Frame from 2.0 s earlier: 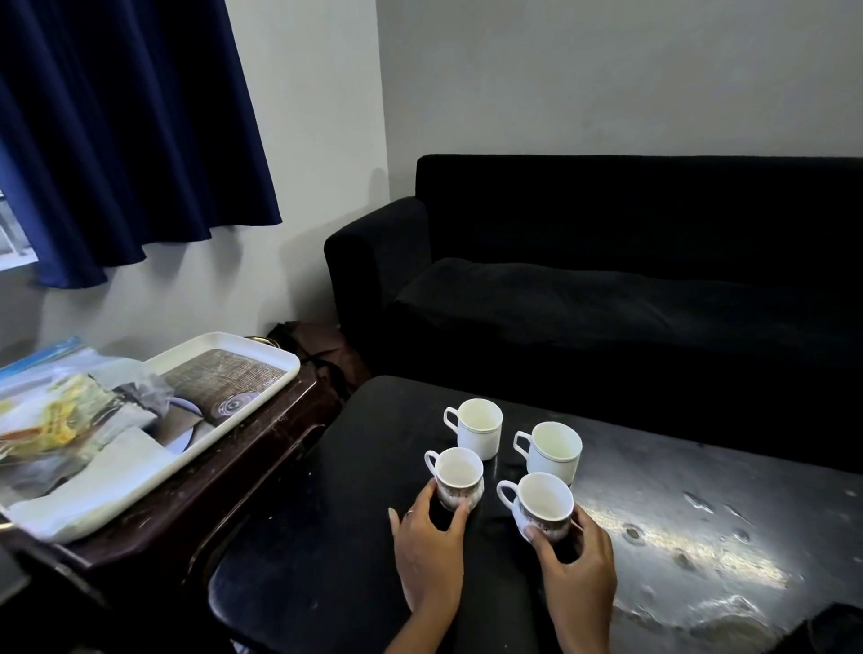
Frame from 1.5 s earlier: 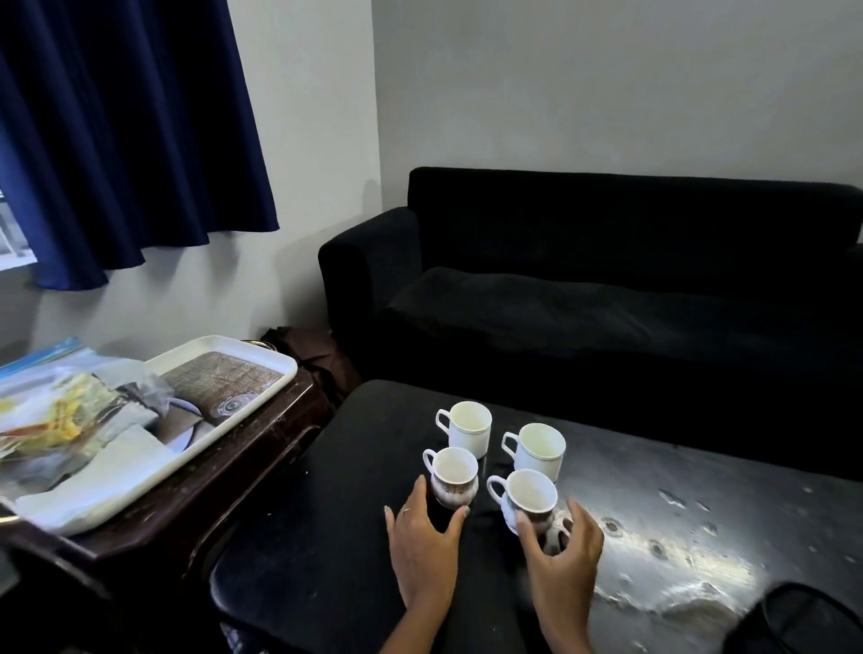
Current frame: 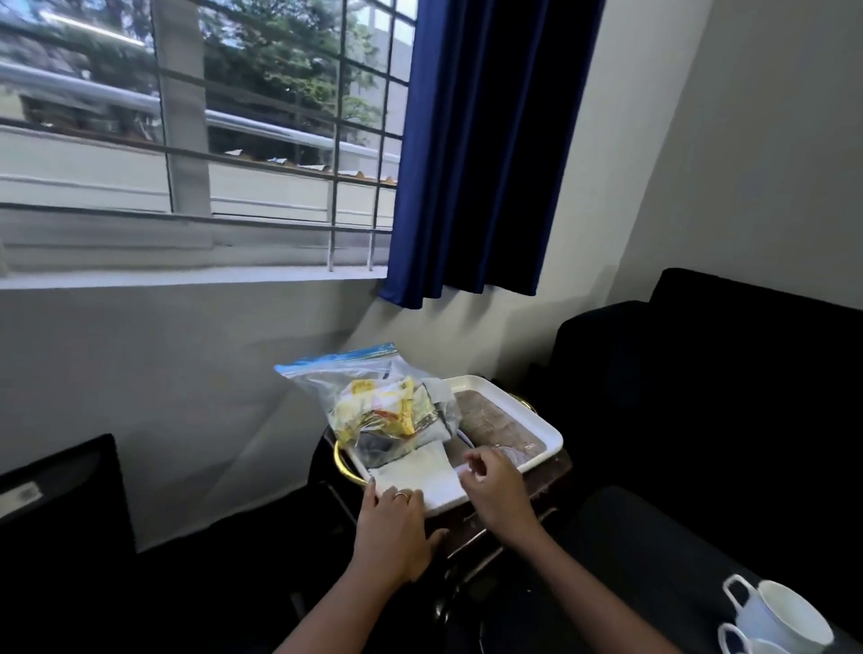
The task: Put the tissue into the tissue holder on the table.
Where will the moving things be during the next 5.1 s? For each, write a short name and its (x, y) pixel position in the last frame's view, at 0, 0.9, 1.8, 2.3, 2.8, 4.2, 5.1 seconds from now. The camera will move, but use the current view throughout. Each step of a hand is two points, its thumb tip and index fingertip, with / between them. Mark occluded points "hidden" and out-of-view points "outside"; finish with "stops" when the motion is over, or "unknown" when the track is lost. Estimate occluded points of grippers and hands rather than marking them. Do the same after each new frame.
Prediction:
stack of white tissues: (419, 476) (412, 478) (489, 458) (617, 608) outside outside outside
left hand: (445, 521)/(417, 485) (447, 522)/(411, 502) (459, 446)/(424, 438) (607, 584)/(604, 583) outside outside outside
right hand: (463, 468)/(462, 460) (435, 480)/(441, 470) (505, 460)/(518, 439) (644, 615)/(655, 577) outside/(665, 640) outside outside

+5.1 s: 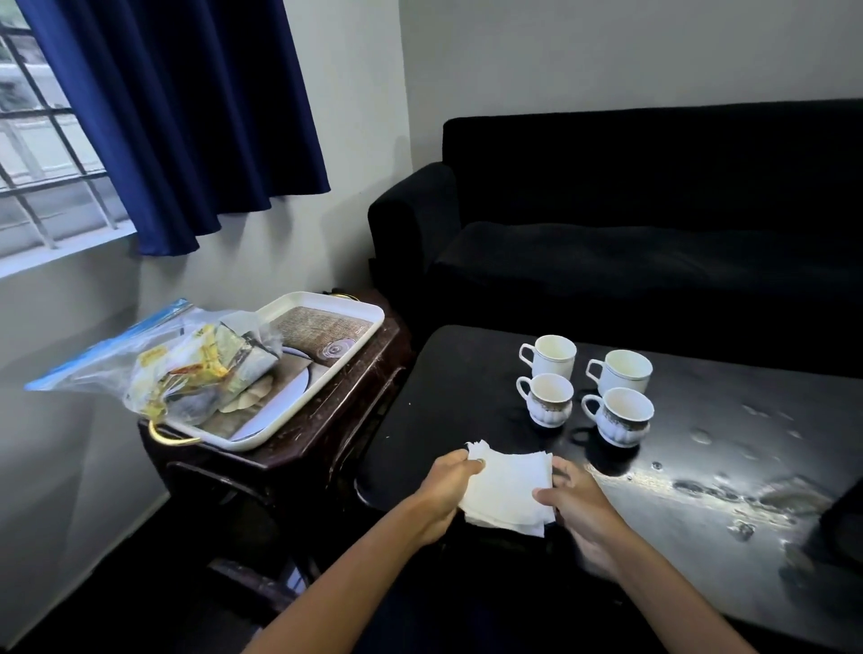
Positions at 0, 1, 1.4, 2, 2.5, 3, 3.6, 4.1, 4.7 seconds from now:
stack of white tissues: (508, 488) (515, 490) (513, 482) (524, 451) (518, 429) (545, 425) (688, 476) outside outside
left hand: (480, 470)/(492, 471) (485, 518)/(482, 452) (486, 497)/(466, 443) (505, 463)/(494, 432) (505, 414)/(510, 383) (510, 409)/(512, 412) (682, 473)/(648, 398) outside/(857, 449) outside
right hand: (532, 499)/(536, 462) (554, 502)/(561, 458) (537, 490)/(553, 462) (541, 441)/(533, 434) (552, 434)/(527, 418) (569, 431)/(560, 415) (710, 457)/(704, 457) outside outside

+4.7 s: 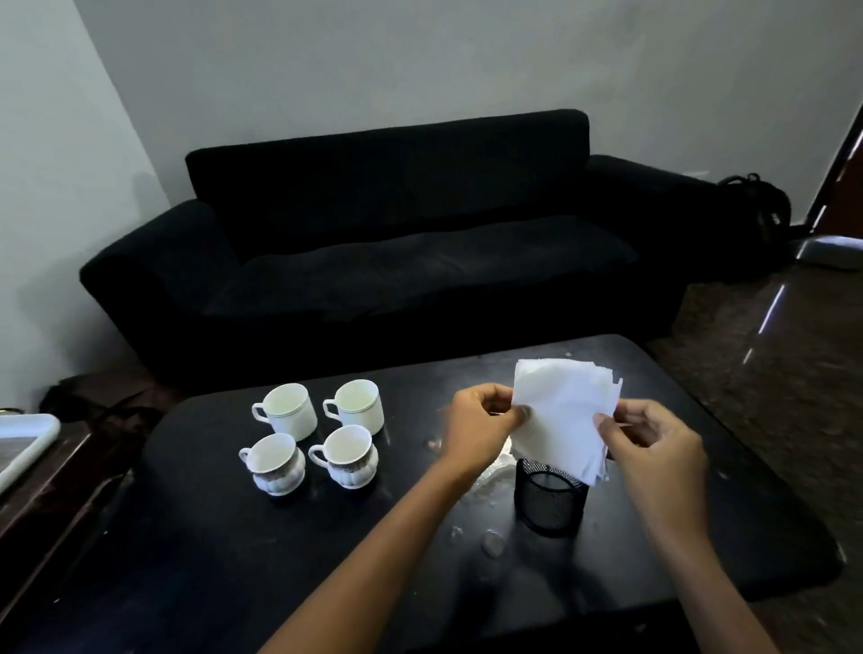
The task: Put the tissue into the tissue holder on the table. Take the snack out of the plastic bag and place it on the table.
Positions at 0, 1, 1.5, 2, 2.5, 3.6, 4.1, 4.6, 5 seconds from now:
stack of white tissues: (562, 417) (556, 447) (556, 447) hidden hidden (446, 383) (446, 383) hidden hidden
black mesh tissue holder: (550, 495) (550, 495) (550, 495) hidden hidden (441, 417) (441, 417) (441, 417) hidden
left hand: (523, 408)/(520, 404) (543, 450)/(532, 395) (533, 462)/(503, 417) unknown
right hand: (598, 415)/(603, 415) (574, 447)/(596, 415) (593, 445)/(611, 418) unknown

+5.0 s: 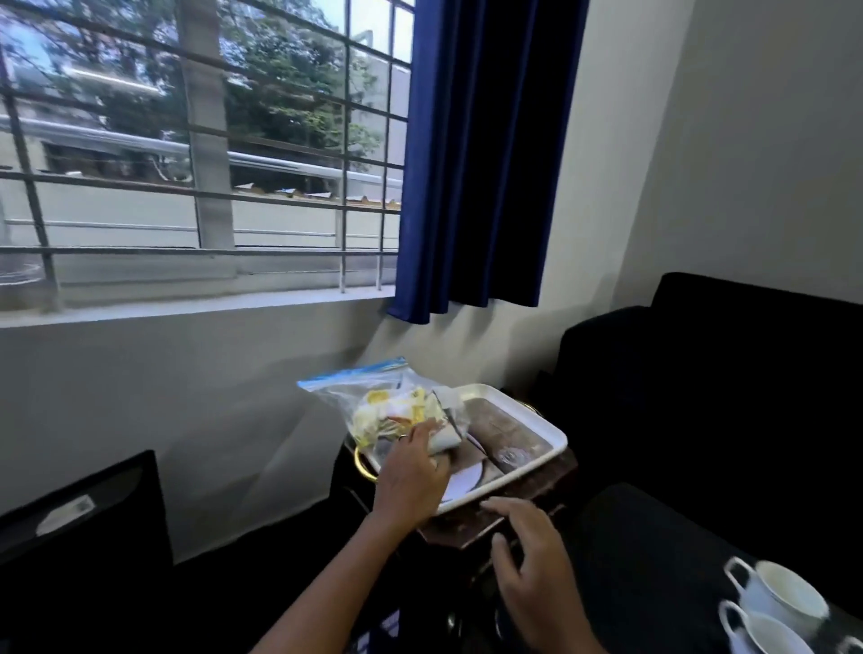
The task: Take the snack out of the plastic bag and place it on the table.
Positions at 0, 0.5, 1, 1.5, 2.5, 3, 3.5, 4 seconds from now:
clear zip bag with blue seal: (387, 405) (386, 405) (389, 401) (452, 427) (439, 446) stops
yellow soya chunks packet: (391, 410) (390, 408) (393, 412) (467, 436) (454, 474) (460, 474) stops
left hand: (446, 456)/(435, 414) (387, 445)/(371, 420) (390, 451)/(372, 435) (348, 415)/(356, 432) (379, 392)/(381, 408) (384, 403)/(394, 409) (386, 397)/(402, 400) (385, 404)/(397, 410)
right hand: (494, 538)/(477, 506) (391, 445)/(392, 414) (412, 473)/(404, 452) (508, 462)/(484, 448) (405, 411)/(401, 402) (391, 419)/(388, 429) (396, 403)/(395, 406) (402, 400)/(401, 403)

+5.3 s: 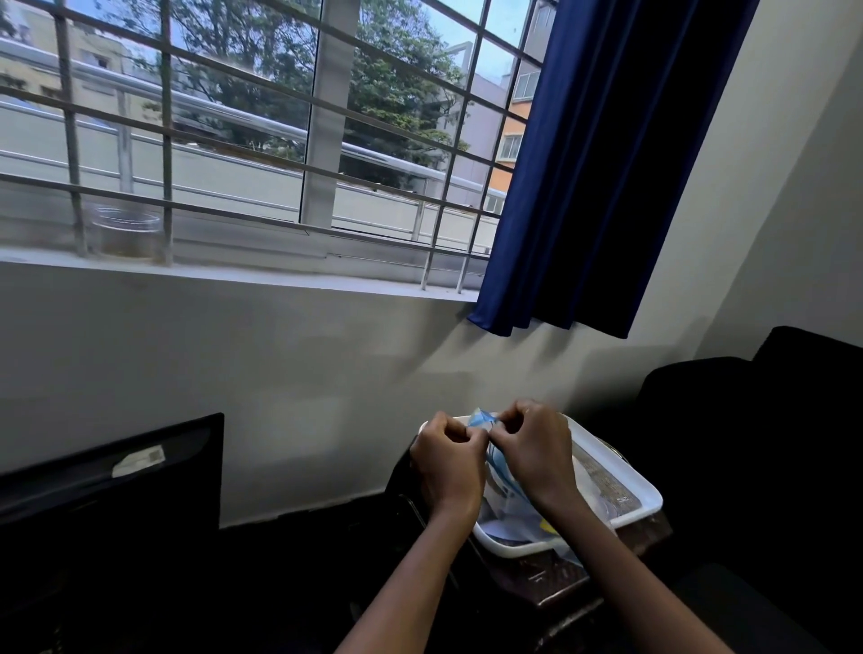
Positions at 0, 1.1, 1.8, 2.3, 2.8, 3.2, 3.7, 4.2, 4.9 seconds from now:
clear zip bag with blue seal: (516, 485) (527, 485) (526, 484) (535, 476) (530, 476) (531, 464) (529, 456) (519, 461) (527, 464)
yellow soya chunks packet: (546, 526) (552, 518) (547, 517) (549, 513) (544, 512) (542, 505) (539, 479) (519, 464) (531, 465)
left hand: (479, 426)/(472, 440) (517, 449)/(513, 458) (492, 436)/(489, 446) (528, 465)/(529, 474) (507, 446)/(504, 462) (532, 460)/(536, 471) (536, 454)/(530, 479) (549, 492)/(554, 507) (534, 501)/(534, 518)
right hand: (494, 421)/(495, 428) (522, 448)/(523, 464) (520, 465)/(525, 475) (548, 455)/(553, 476) (540, 481)/(549, 499) (543, 457)/(547, 480) (566, 435)/(559, 450) (561, 492)/(564, 504) (586, 457)/(593, 441)

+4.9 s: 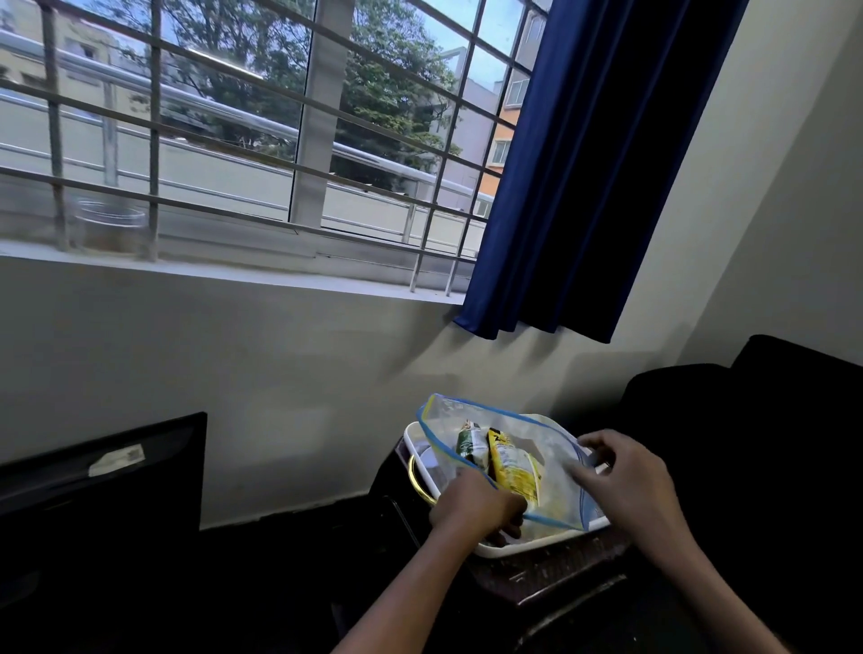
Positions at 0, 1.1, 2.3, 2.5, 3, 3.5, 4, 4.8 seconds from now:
clear zip bag with blue seal: (510, 465) (508, 460) (508, 470) (508, 469) (490, 471) (486, 468) (487, 470) (478, 465)
yellow soya chunks packet: (514, 467) (500, 463) (586, 401) (639, 416) (607, 457) (583, 488) (572, 478) (585, 480)
left hand: (516, 502)/(516, 518) (518, 517)/(510, 555) (533, 508)/(509, 564) (519, 516)/(501, 545) (487, 509)/(473, 510) (482, 492)/(467, 491) (483, 492)/(473, 498) (485, 494)/(490, 517)
right hand: (566, 459)/(574, 444) (495, 472)/(500, 453) (627, 415)/(631, 388) (652, 443)/(662, 418) unknown

